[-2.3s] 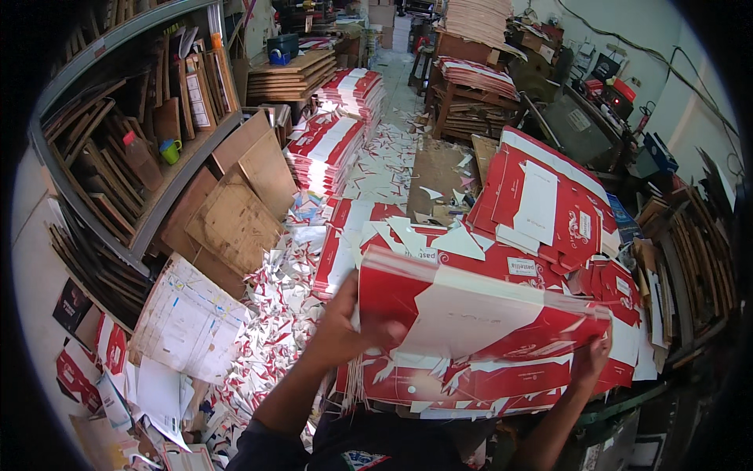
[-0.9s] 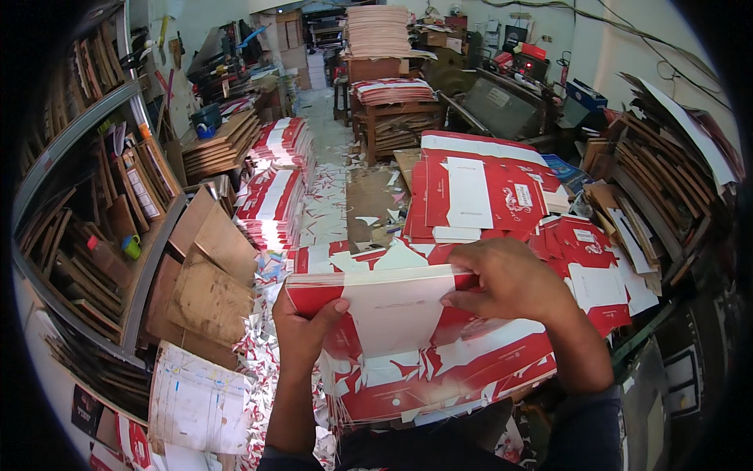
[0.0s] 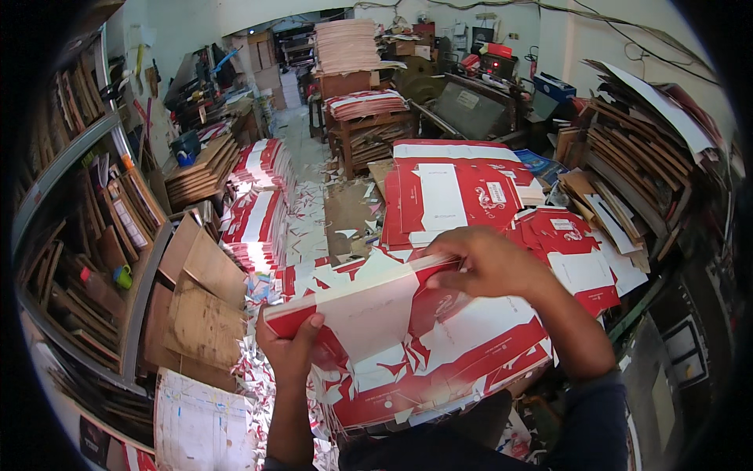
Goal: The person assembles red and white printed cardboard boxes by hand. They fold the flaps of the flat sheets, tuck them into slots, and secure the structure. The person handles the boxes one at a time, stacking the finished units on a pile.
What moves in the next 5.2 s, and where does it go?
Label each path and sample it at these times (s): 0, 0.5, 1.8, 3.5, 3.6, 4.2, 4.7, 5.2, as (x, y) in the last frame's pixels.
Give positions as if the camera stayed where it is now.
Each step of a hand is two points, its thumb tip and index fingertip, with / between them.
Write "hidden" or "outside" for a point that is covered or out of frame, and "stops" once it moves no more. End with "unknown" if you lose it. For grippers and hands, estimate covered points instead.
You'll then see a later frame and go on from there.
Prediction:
stack of red and white box blanks: (367, 309) (365, 306) (388, 292) (367, 319) (363, 321) (358, 311) (396, 329) (386, 321)
bunch of triangular cardboard offcuts: hidden hidden (441, 245) (480, 314) (475, 313) (455, 274) (295, 225) hidden
left hand: (317, 316)/(289, 302) (421, 295)/(397, 248) (435, 232)/(421, 242) (458, 298)/(444, 291) (460, 302)/(445, 293) (445, 291)/(421, 270) (298, 218)/(313, 256) (259, 332)/(229, 323)
right hand: (436, 286)/(431, 257) (452, 274)/(445, 249) (471, 282)/(472, 264) (474, 313)/(465, 296) (476, 315)/(467, 298) (459, 296)/(467, 268) (460, 331)/(489, 320) (462, 322)/(484, 310)

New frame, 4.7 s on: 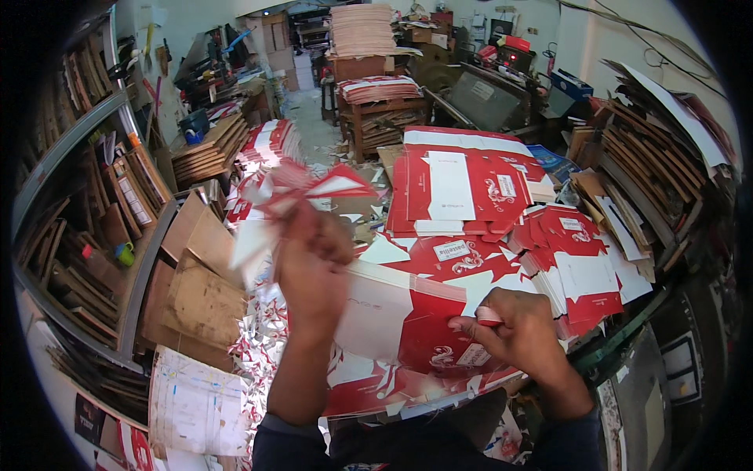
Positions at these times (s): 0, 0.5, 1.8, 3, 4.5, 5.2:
stack of red and white box blanks: (394, 320) (384, 311) (375, 228) (389, 243) (383, 256) (337, 292)
left hand: (298, 199)/(311, 240) (258, 313)/(228, 302) (274, 299)/(274, 275) (322, 260)/(298, 226) (305, 255)/(278, 220) (266, 307)/(261, 268)
right hand: (460, 328)/(491, 319) (462, 319)/(487, 308) (446, 314)/(446, 290) (462, 267)/(486, 212) (458, 337)/(474, 300) (462, 339)/(453, 318)

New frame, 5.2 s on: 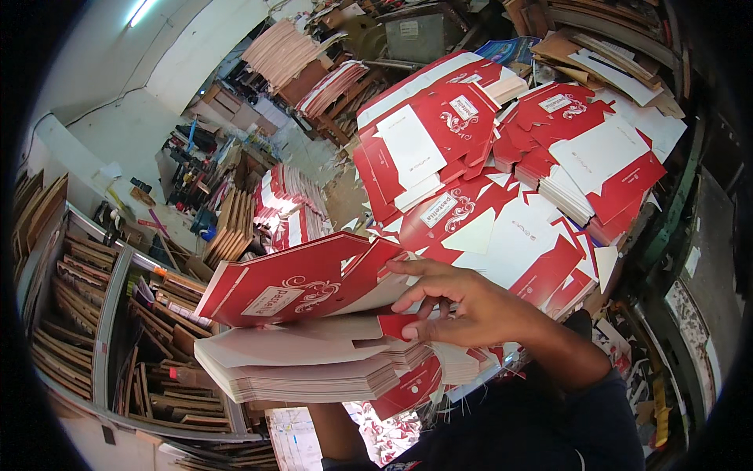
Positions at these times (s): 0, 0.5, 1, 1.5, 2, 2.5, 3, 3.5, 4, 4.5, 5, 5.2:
stack of red and white box blanks: (312, 324) (314, 320) (318, 302) (328, 293) (329, 265) (406, 310) stops
bunch of red and white cardboard scraps: hidden hidden hidden hidden hidden (469, 269) (475, 274) (396, 192) hidden hidden hidden hidden
left hand: (286, 354)/(274, 324) (287, 336)/(270, 309) (276, 322)/(265, 298) (265, 314)/(258, 286) (308, 293)/(268, 286) (374, 287)/(349, 290) (470, 303)/(455, 265) (471, 300)/(437, 261) (449, 296)/(441, 277) (451, 298)/(445, 284) (453, 298)/(446, 284) (457, 301)/(448, 285)
right hand: (413, 334)/(402, 312) (405, 297)/(399, 294) (412, 283)/(401, 268) (425, 323)/(422, 265) (434, 275)/(438, 252) (464, 278)/(471, 276) (469, 282)/(482, 282) (407, 192)/(408, 199) (437, 250)/(457, 239) (441, 254)/(469, 264) (440, 250)/(454, 261) (439, 251)/(452, 259)

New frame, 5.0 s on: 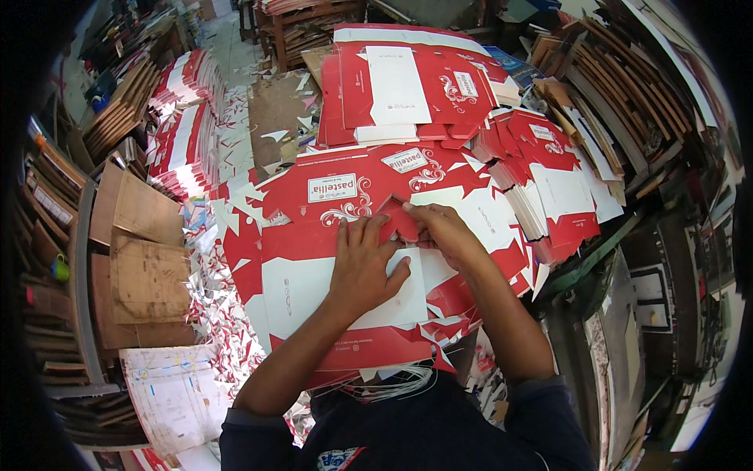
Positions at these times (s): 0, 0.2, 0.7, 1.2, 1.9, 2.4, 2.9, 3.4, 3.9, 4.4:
bunch of red corner offcuts: (435, 339) (435, 339) (435, 339) (435, 339) (435, 339) (431, 330) (428, 329) (427, 329) (448, 231) hidden
left hand: (403, 263)/(397, 244) (409, 267)/(400, 246) (404, 263)/(392, 248) (379, 248)/(383, 243) (375, 243)/(380, 240) (369, 245)/(378, 239) (420, 344)/(416, 295) (423, 348)/(416, 295) (422, 351)/(415, 296) (417, 346)/(404, 300)
right hand: (407, 205)/(411, 222) (409, 206)/(411, 219) (406, 219)/(421, 216) (438, 264)/(436, 237) (391, 263)/(397, 210) (430, 337)/(440, 319) (438, 333)/(450, 323) (435, 336)/(443, 335) (470, 239)/(470, 260) (407, 296)/(411, 263)

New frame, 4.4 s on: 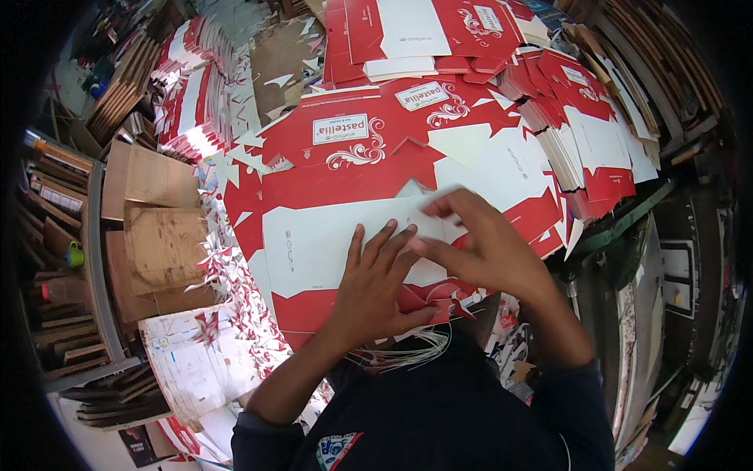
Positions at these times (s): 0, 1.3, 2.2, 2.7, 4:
stack of red and white box blanks: (351, 212) (356, 212) (353, 208) (339, 181) (348, 219)
bunch of thin white trim strips: (402, 350) (402, 350) (442, 339) (395, 337) (407, 338)
left hand: (435, 307)/(422, 253) (305, 330)/(263, 307) (410, 327)/(413, 296) (384, 333)/(346, 298) (294, 262)/(295, 248)
right hand: (422, 250)/(428, 210) (458, 289)/(459, 275) (451, 297)/(452, 290) (483, 262)/(486, 254) (456, 228)/(457, 207)

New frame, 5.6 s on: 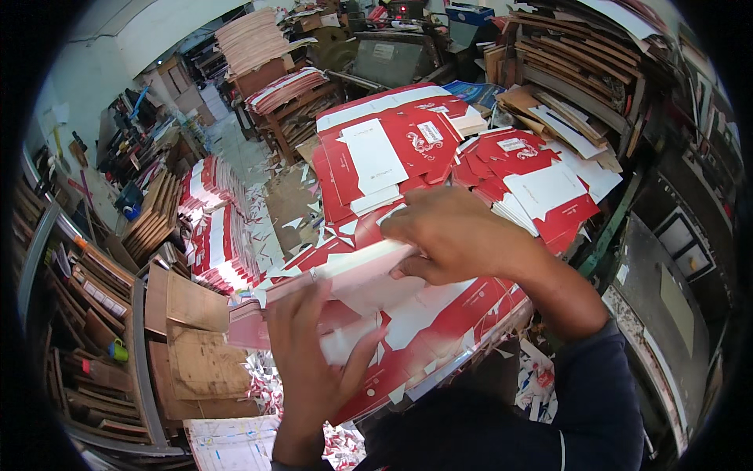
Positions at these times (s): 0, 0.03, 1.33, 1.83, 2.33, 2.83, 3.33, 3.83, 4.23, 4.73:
stack of red and white box blanks: (341, 294) (344, 291) (373, 265) (182, 370) outside (236, 303) (338, 245) (371, 258) (379, 275) (382, 275)
bunch of thin white trim strips: hidden hidden (479, 299) (484, 239) hidden hidden hidden hidden hidden hidden
left hand: (375, 329)/(332, 289) (381, 311)/(339, 268) (361, 219)/(325, 217) (96, 393)/(85, 385) unknown
right hand: (412, 265)/(399, 234) (411, 264)/(397, 233) (463, 229)/(454, 236) (475, 137)/(463, 147) (112, 354)/(112, 321) (363, 270)/(350, 239) (451, 250)/(442, 244) (475, 259)/(457, 263) (461, 259)/(455, 272) (452, 238)/(447, 247)

